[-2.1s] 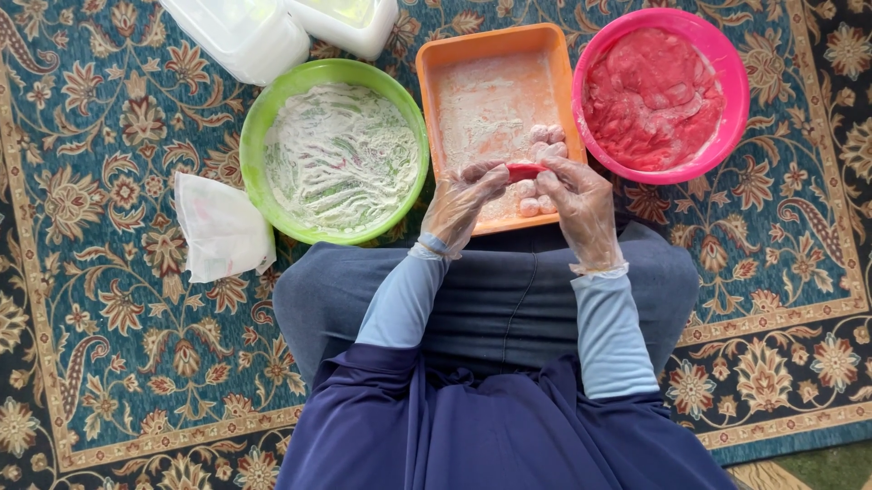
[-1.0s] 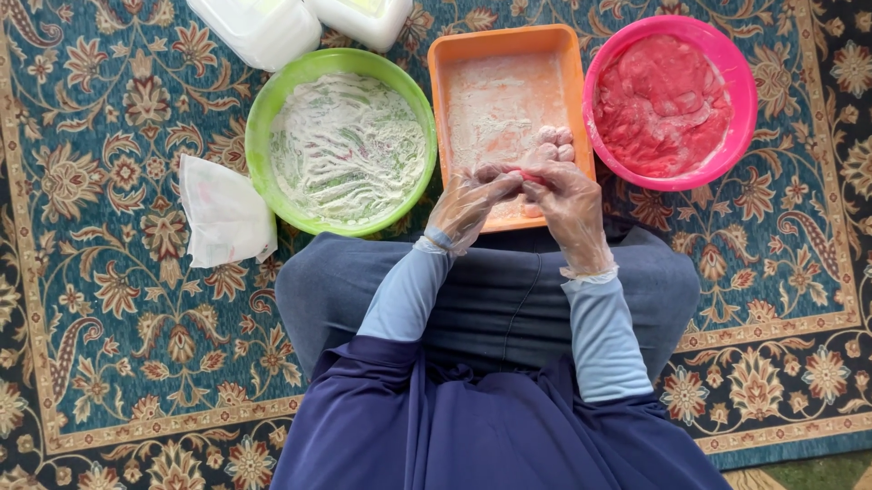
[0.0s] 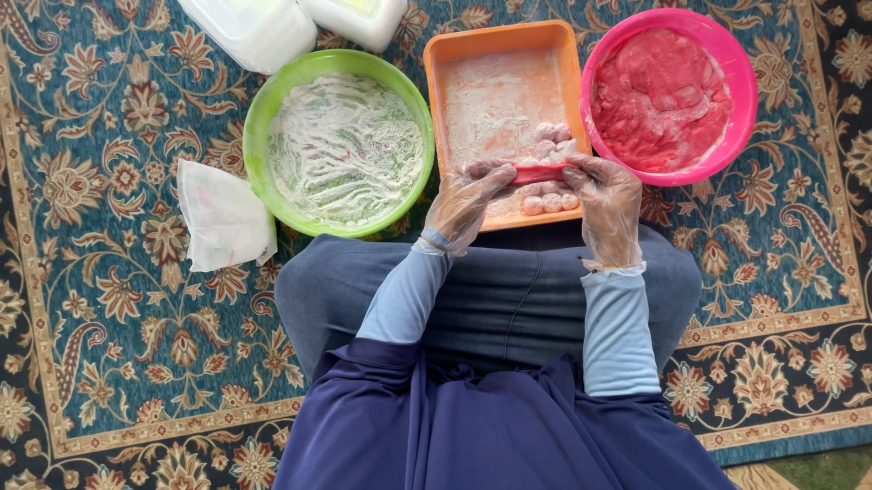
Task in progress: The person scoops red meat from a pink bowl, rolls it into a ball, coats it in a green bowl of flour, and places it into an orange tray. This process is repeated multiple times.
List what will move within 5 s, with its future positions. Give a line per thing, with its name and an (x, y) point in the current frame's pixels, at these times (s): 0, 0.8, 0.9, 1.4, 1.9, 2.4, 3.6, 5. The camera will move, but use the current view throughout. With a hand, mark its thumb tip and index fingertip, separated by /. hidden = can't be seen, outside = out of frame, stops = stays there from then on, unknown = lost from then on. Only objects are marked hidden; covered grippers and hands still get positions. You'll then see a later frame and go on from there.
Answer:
small piece of red meat: (540, 173) (508, 151) (504, 153) (523, 175) (534, 181) (543, 176) (505, 159) (539, 175)
left hand: (517, 168)/(515, 171) (513, 152)/(519, 152) (517, 156)/(518, 154) (530, 178)/(526, 170) (525, 176)/(519, 175) (519, 171)/(517, 171) (512, 161)/(508, 151) (520, 170)/(511, 170)
right hand: (556, 168)/(564, 156) (518, 183)/(519, 147) (515, 187)/(518, 149) (509, 186)/(517, 163) (541, 180)/(545, 163) (569, 172)/(578, 157) (550, 178)/(542, 150) (552, 177)/(564, 163)

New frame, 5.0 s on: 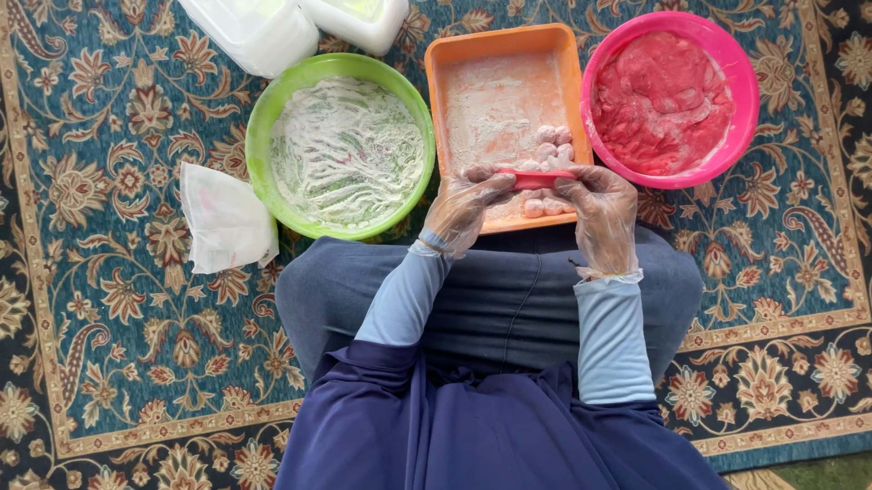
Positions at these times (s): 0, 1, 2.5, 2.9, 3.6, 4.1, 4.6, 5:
small piece of red meat: (537, 178) (496, 153) (524, 167) (529, 166) (506, 155) (511, 169) (523, 176) (527, 173)
left hand: (518, 173)/(510, 174) (511, 159)/(503, 150) (502, 159)/(498, 161) (503, 159)/(501, 157) (506, 154)/(504, 151) (510, 164)/(513, 164) (520, 166)/(518, 171) (510, 167)/(505, 165)
right hand: (550, 180)/(562, 167) (511, 185)/(513, 150) (535, 169)/(545, 156) (548, 169)/(558, 152) (517, 180)/(521, 138) (502, 186)/(514, 148) (516, 178)/(520, 162) (540, 174)/(549, 157)

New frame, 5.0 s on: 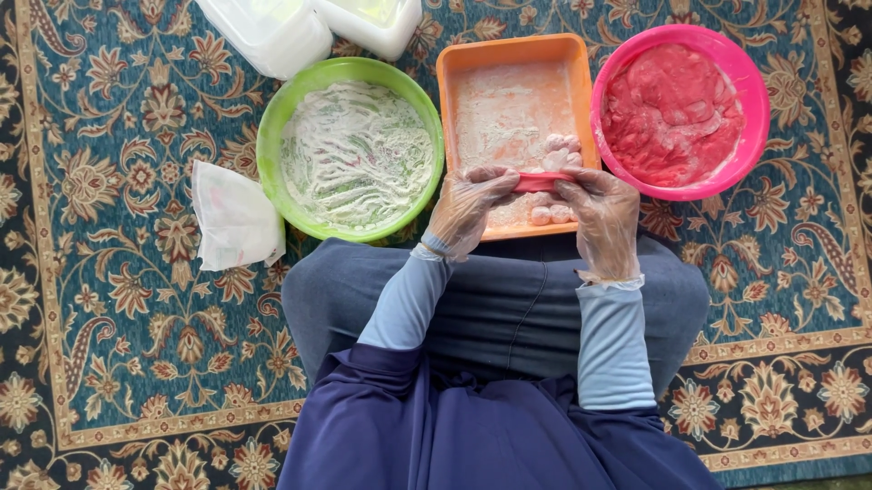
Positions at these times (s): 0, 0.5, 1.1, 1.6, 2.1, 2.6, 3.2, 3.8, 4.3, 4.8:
small piece of red meat: (538, 181) (546, 178) (536, 173) (519, 175) (520, 182) (539, 185) (548, 178) (521, 173) (521, 185) (540, 185)
left hand: (521, 175)/(517, 173) (517, 173)/(513, 170) (519, 165)/(523, 178) (517, 170)/(513, 168) (530, 189)/(523, 180) (523, 184)/(517, 180) (531, 181)/(520, 183) (527, 181)/(523, 176) (534, 188)/(523, 188) (528, 183)/(522, 181)
right hand: (552, 183)/(561, 166) (564, 182)/(578, 155) (560, 172)/(553, 158) (528, 192)/(540, 157) (516, 197)/(518, 177) (548, 186)/(554, 171) (560, 174)/(576, 153) (524, 189)/(547, 154) (523, 198)/(518, 178) (555, 186)/(559, 167)

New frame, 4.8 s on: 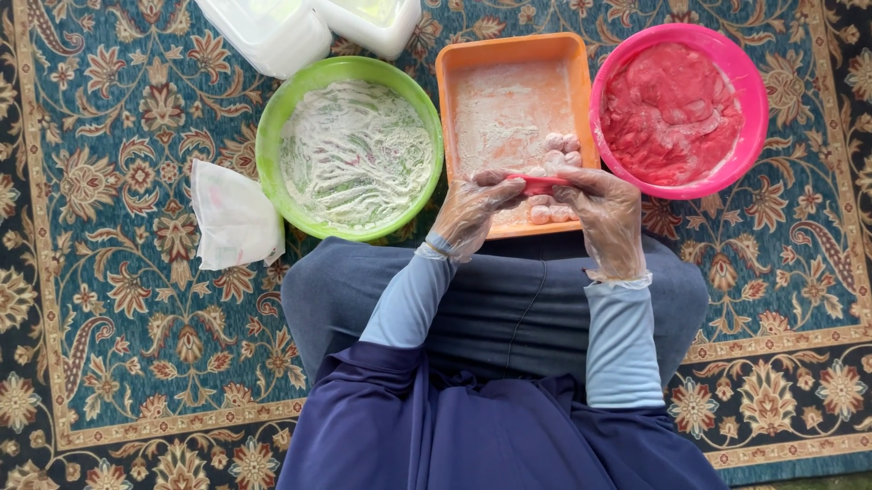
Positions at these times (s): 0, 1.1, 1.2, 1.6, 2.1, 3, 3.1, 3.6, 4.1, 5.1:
small piece of red meat: (540, 184) (514, 164) (508, 168) (523, 180) (523, 182) (541, 181) (542, 181) (547, 175) (531, 164) (527, 186)
left hand: (527, 181)/(521, 180) (529, 167)/(531, 157) (535, 171)/(531, 155) (531, 172)/(535, 174) (534, 184)/(505, 188) (523, 178)/(519, 178) (523, 176)/(519, 174) (517, 174)/(514, 170) (523, 165)/(526, 160) (540, 185)/(537, 180)
right hand: (555, 185)/(559, 166) (530, 194)/(533, 159) (521, 195)/(530, 159) (508, 201)/(517, 164) (512, 193)/(512, 178) (556, 183)/(567, 161) (561, 183)/(572, 163) (575, 180)/(583, 163) (543, 195)/(538, 155) (523, 193)/(522, 177)

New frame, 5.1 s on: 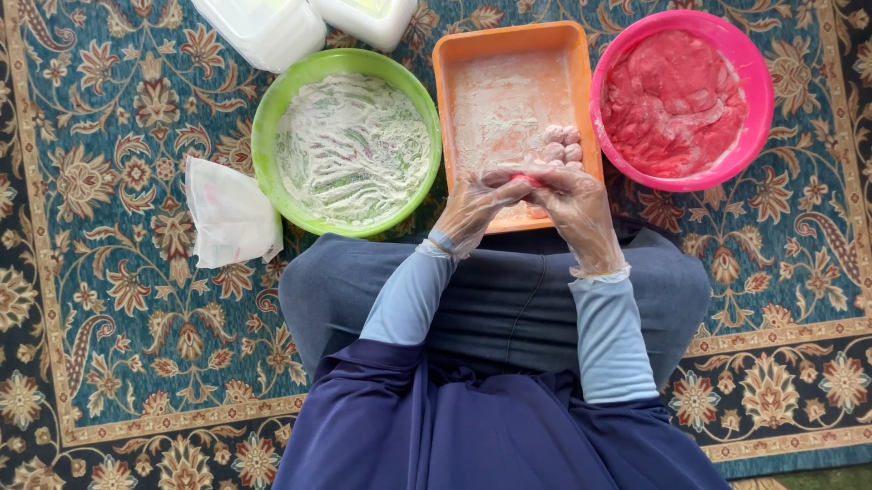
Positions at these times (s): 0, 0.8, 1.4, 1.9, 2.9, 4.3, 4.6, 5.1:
small piece of red meat: (526, 180) (547, 176) (535, 164) (533, 172) (487, 198) hidden hidden (492, 210)
left hand: (539, 179)/(536, 174) (522, 171)/(519, 173) (515, 157)/(526, 159) (489, 140)/(537, 165) (441, 152)/(510, 145) (428, 164)/(503, 145) (433, 172)/(516, 149) (420, 163)/(499, 143)
right hand: (521, 188)/(521, 170) (567, 172)/(569, 162) (553, 170)/(539, 156) (526, 181)/(551, 149) (481, 200)/(474, 177) (452, 300)/(463, 217) (462, 263)/(460, 177) (479, 269)/(502, 188)

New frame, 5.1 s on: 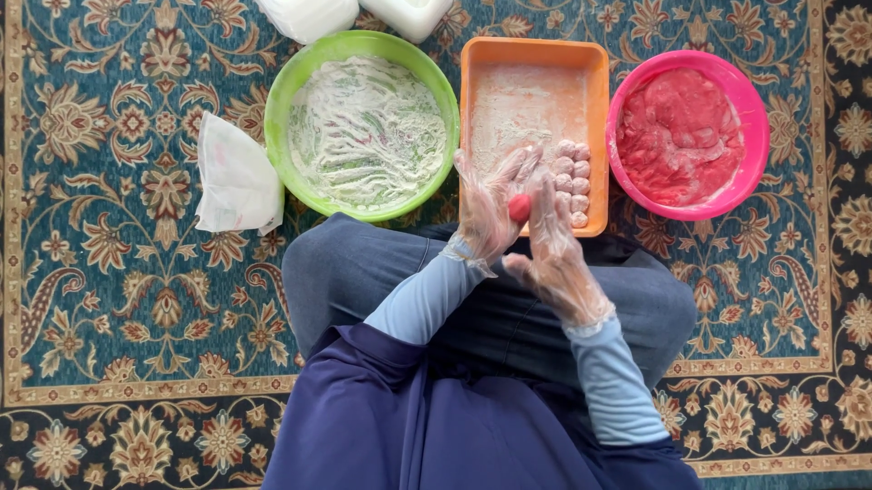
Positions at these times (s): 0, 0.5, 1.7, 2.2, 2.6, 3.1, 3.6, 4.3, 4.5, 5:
small piece of red meat: (519, 208) (502, 205) hidden (513, 199) (516, 192) (520, 184) (506, 203) (522, 183) (527, 178) (507, 201)
left hand: (452, 153)/(530, 145) (470, 157)/(542, 147) (477, 155)/(529, 145) (446, 160)/(520, 144) (450, 162)/(523, 146) (452, 158)/(534, 141) (457, 149)/(537, 140) (463, 153)/(544, 140) (453, 153)/(535, 138) (490, 150)/(545, 155)
right hand: (502, 264)/(535, 188) (469, 280)/(483, 190) (479, 265)/(495, 179) (490, 263)/(525, 184) (476, 301)/(495, 208) (509, 235)/(532, 158) (495, 305)/(504, 215) (490, 256)/(505, 167) (508, 225)/(541, 149) (479, 306)/(497, 221)

